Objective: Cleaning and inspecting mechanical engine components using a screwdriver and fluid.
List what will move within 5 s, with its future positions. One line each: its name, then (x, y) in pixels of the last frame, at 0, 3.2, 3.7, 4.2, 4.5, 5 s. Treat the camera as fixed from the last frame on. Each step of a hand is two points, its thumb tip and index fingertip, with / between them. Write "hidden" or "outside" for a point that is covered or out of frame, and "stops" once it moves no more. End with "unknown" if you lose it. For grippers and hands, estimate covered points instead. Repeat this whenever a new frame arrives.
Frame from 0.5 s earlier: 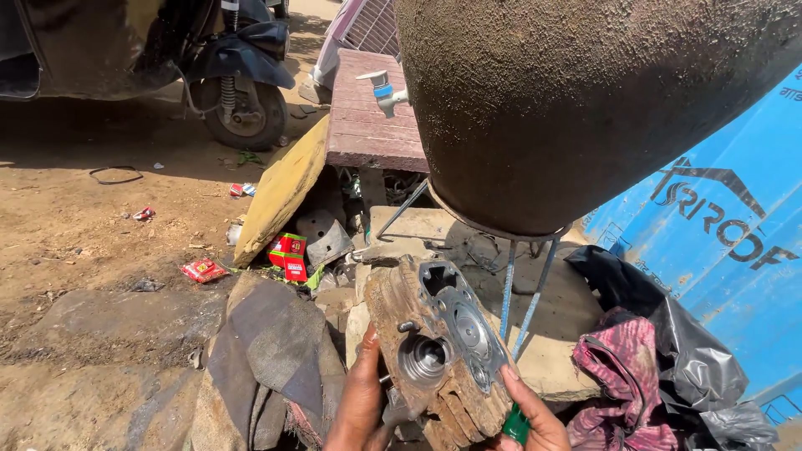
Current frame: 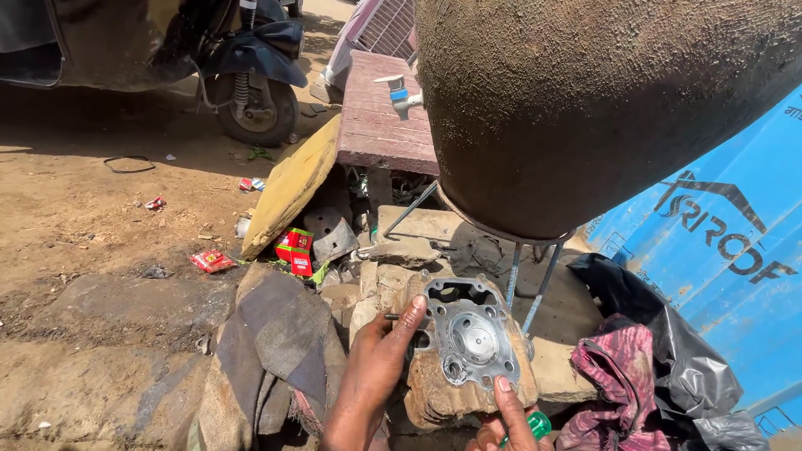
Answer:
metal engine cylinder head: (469, 351) (465, 344) (461, 343) (452, 344) (452, 339) (443, 343)
green-handled screwdriver: (531, 428) hidden hidden (544, 368) (552, 330) (480, 343)
left hand: (417, 300)/(423, 317) (421, 307)/(388, 309) (418, 306)/(400, 309) (414, 302)/(389, 307) (413, 304)/(390, 307) (412, 303)/(397, 308)

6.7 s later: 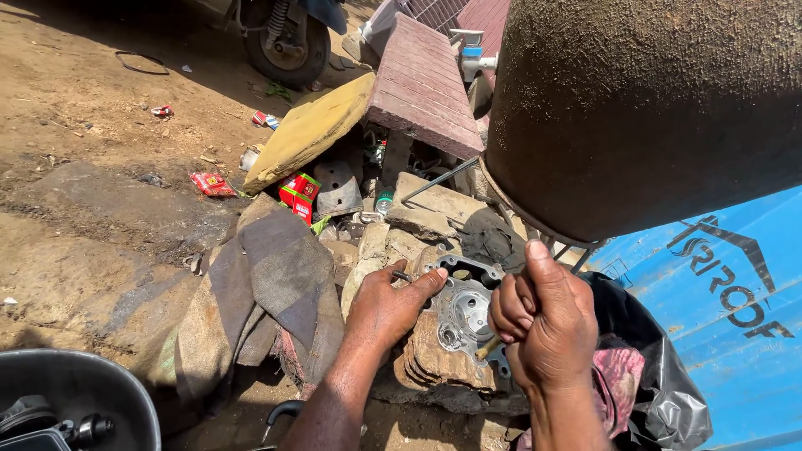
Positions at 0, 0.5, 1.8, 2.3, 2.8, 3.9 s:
green-handled screwdriver: (494, 345) (520, 321) (517, 338) (563, 344) (570, 353) (607, 323)
right hand: (542, 247)/(533, 302) (549, 257)/(541, 300) (608, 266)/(562, 314) (679, 304)/(616, 331) (738, 345)/(644, 363) (687, 262)/(617, 305)

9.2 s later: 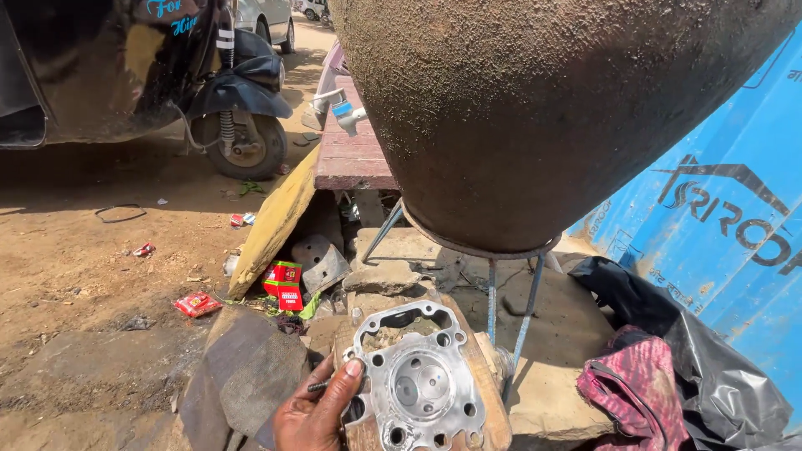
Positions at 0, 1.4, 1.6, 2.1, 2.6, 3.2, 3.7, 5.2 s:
metal engine cylinder head: (419, 381) (408, 404) (399, 404) (403, 407) (391, 411) stops
green-handled screwdriver: hidden (385, 315) (379, 333) (377, 345) (405, 394) (371, 445) (423, 382) hidden
left hand: (353, 365)/(346, 355) (380, 358)/(385, 393) (374, 355)/(387, 384) (377, 361)/(382, 390) (356, 346)/(367, 394) (370, 352)/(367, 381) (367, 354)/(371, 384) (366, 351)/(371, 385)
right hand: outside/(777, 437) (531, 196)/(507, 260) (510, 219)/(494, 279) (478, 245)/(470, 289) (597, 280)/(549, 329) (588, 336)/(539, 376) (557, 264)/(515, 308) unknown

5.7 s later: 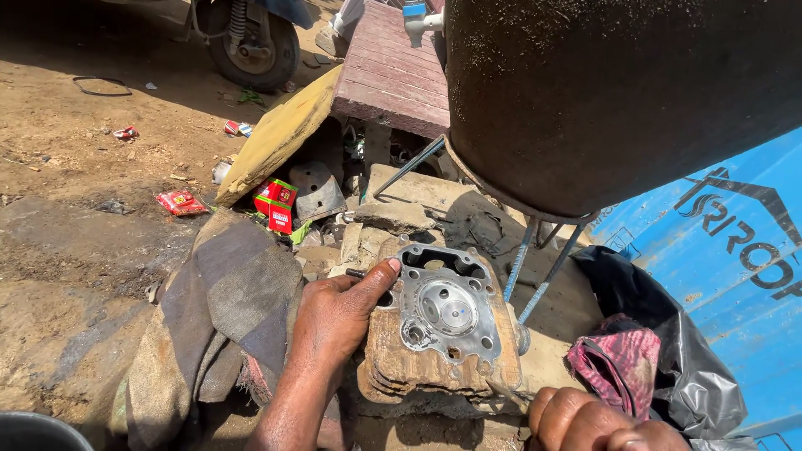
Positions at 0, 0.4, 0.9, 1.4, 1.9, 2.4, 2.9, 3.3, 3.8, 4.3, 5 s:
metal engine cylinder head: (439, 323) (430, 325) (408, 316) hidden hidden outside hidden outside outside outside outside
green-handled screwdriver: hidden (520, 399) outside outside stops
left hand: (393, 269)/(381, 303) (388, 268)/(374, 298) (355, 243)/(342, 257) (176, 318)/(223, 257) (290, 393)/(291, 390) (415, 433)/(358, 382) outside outside outside outside outside

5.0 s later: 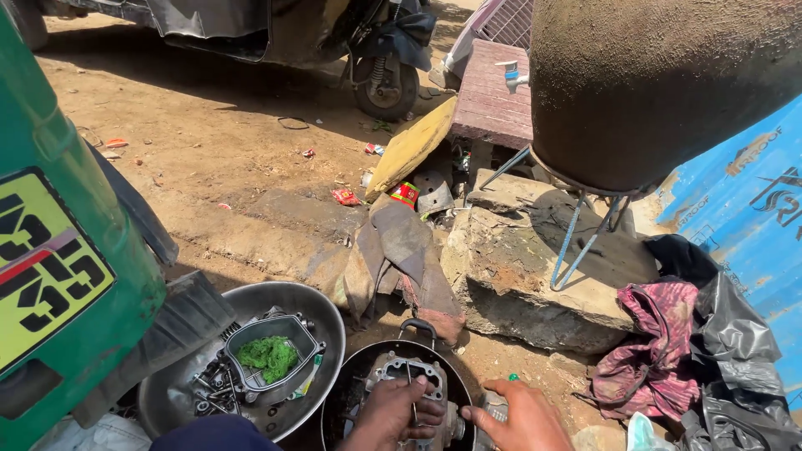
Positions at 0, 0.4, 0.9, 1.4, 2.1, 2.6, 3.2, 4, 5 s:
yellow squeeze bottle with red nozzle: (516, 444) outside (535, 352) (489, 373) (532, 398) (519, 415) (517, 429) (547, 409) (539, 416)
thin metal engine valve: (411, 391) (392, 395) (412, 379) (421, 359) (407, 378) (401, 374) (401, 367) (416, 364) (405, 358)
left hand: (427, 376)/(437, 392) (399, 362)/(408, 378) (418, 377)/(423, 368) (419, 384)/(425, 373) (398, 336)/(417, 364) (398, 335)/(410, 360) (408, 368)/(405, 367) (420, 374)/(419, 378) (414, 364)/(417, 359)
right hand: (473, 419)/(491, 392) (513, 450)/(518, 443) (509, 368)/(531, 338) (452, 394)/(478, 360) (476, 422)/(525, 360) (465, 436)/(502, 384) (472, 439)/(518, 389) (493, 418)/(544, 373) (487, 427)/(536, 382)

